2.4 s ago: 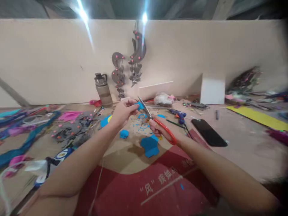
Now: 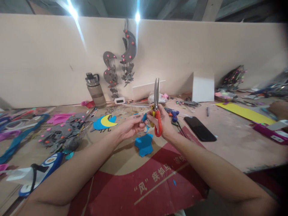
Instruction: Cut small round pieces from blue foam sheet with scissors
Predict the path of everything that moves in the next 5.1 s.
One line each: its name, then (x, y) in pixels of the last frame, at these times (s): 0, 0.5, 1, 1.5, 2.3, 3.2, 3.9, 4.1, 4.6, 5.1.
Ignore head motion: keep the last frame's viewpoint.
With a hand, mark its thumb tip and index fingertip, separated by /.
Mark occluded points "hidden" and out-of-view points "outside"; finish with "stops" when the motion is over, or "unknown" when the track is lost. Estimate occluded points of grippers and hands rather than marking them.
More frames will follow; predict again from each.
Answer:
red and yellow handled scissors: (157, 110) (156, 111) (147, 119) stops
small blue foam cutout: (144, 118) (140, 112) (129, 105) (131, 107) stops
left hand: (145, 116)/(146, 118) (142, 113)/(138, 114) (131, 107)/(125, 107) (133, 109)/(126, 110) (136, 109)/(129, 113) (133, 108)/(130, 108) (135, 109)/(132, 109) stops
right hand: (146, 116)/(151, 107) (146, 116)/(150, 108) (139, 123)/(142, 123) (140, 121)/(143, 124) (139, 122)/(142, 122) (140, 120)/(143, 121) (140, 121)/(143, 124) stops

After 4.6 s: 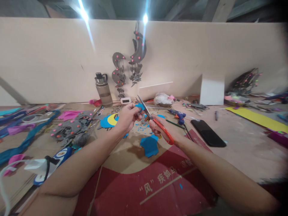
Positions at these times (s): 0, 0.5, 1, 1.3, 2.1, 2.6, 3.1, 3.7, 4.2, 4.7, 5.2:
red and yellow handled scissors: (155, 121) (155, 121) (154, 120) (155, 120) (155, 120) (157, 115) (155, 118) (158, 116) (160, 117) (161, 118) (163, 119)
small blue foam cutout: (140, 107) (140, 107) (142, 107) (143, 108) (144, 109) (143, 108) (138, 106) (141, 106) (131, 125) hidden hidden
left hand: (143, 109)/(139, 109) (143, 110)/(139, 110) (142, 106)/(138, 108) (143, 107)/(139, 109) (146, 109)/(140, 111) (144, 108)/(141, 108) (142, 106)/(138, 107) (141, 107)/(141, 107) (130, 127)/(132, 121) (135, 125)/(133, 123) (146, 130)/(146, 126)
right hand: (147, 122)/(150, 124) (148, 121)/(149, 124) (148, 121)/(148, 123) (149, 120)/(151, 123) (149, 119)/(151, 123) (152, 114)/(154, 118) (149, 118)/(151, 121) (153, 115)/(153, 118) unknown

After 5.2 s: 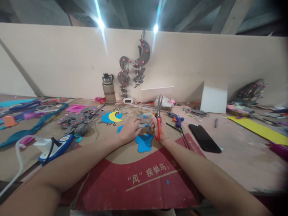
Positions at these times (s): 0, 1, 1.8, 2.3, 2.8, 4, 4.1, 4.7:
red and yellow handled scissors: (158, 119) (161, 118) (168, 121) stops
left hand: (142, 127)/(143, 124) (138, 123)/(139, 122) (149, 130)/(150, 130) (144, 114)/(143, 114) (143, 117)/(142, 116) (131, 123)/(130, 123) (132, 123)/(131, 123) (134, 123)/(136, 124)
right hand: (152, 117)/(153, 116) (157, 115)/(156, 115) (162, 117)/(163, 116) (161, 120)/(160, 117) stops

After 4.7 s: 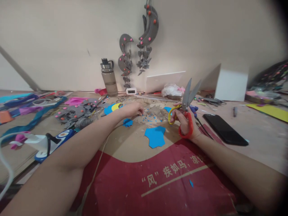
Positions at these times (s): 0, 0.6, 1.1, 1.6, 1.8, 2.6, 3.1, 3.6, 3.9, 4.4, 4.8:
red and yellow handled scissors: (184, 111) (184, 110) (185, 111) (184, 111) (184, 111) (184, 111) (184, 111) (185, 110) (183, 111) (175, 112) (173, 115)
irregular blue foam sheet: (155, 137) (155, 137) (155, 137) (155, 137) (155, 137) (155, 137) (157, 137) (164, 122) (161, 106) (152, 92) (154, 94)
left hand: (140, 114)/(142, 115) (160, 143)/(165, 148) (144, 117)/(147, 117) (143, 119)/(144, 120) (147, 121)/(148, 121) (147, 121)/(148, 122) (156, 136)/(154, 129) (160, 126)/(159, 122) (161, 106)/(158, 104) (152, 89)/(150, 89) (157, 95)/(152, 94)
right hand: (176, 110)/(175, 106) (175, 110)/(175, 107) (176, 110)/(175, 107) (176, 111)/(174, 107) (176, 111)/(174, 107) (175, 111)/(174, 107) (175, 111)/(173, 106) (175, 110)/(175, 106) (173, 110)/(172, 108) (165, 113)/(167, 115) (164, 116)/(170, 120)

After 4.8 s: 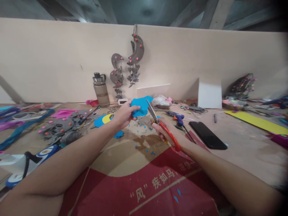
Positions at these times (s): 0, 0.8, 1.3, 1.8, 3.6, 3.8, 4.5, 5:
right hand: (152, 126)/(157, 130) (150, 128)/(154, 130) (150, 127)/(154, 130) (152, 125)/(155, 129) (149, 130)/(149, 126) (151, 126)/(149, 126) (152, 126)/(153, 129) (151, 127)/(151, 129)

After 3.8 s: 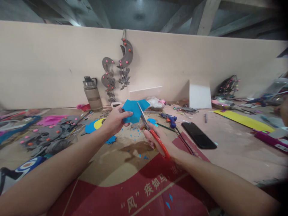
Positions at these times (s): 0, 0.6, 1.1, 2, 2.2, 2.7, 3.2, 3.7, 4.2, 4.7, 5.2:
irregular blue foam sheet: (135, 110) (135, 111) (135, 111) (135, 113) (137, 114) (138, 115) (139, 114) (139, 113) (140, 115) stops
left hand: (135, 114)/(131, 110) (136, 113)/(133, 111) (135, 113)/(133, 111) (135, 109)/(133, 110) (136, 111)/(135, 112) (136, 110)/(134, 113) (135, 109)/(129, 112) (135, 108)/(128, 111) (138, 111)/(131, 113) (139, 112)/(130, 113) (137, 113)/(131, 116)
right hand: (142, 130)/(141, 130) (143, 131)/(144, 133) (142, 132)/(142, 133) (143, 131)/(143, 135) (143, 131)/(143, 134) (143, 131)/(144, 135) (144, 131)/(145, 134) (146, 129)/(143, 133) (144, 134)/(144, 133) (143, 134)/(143, 132) (144, 134)/(145, 137)

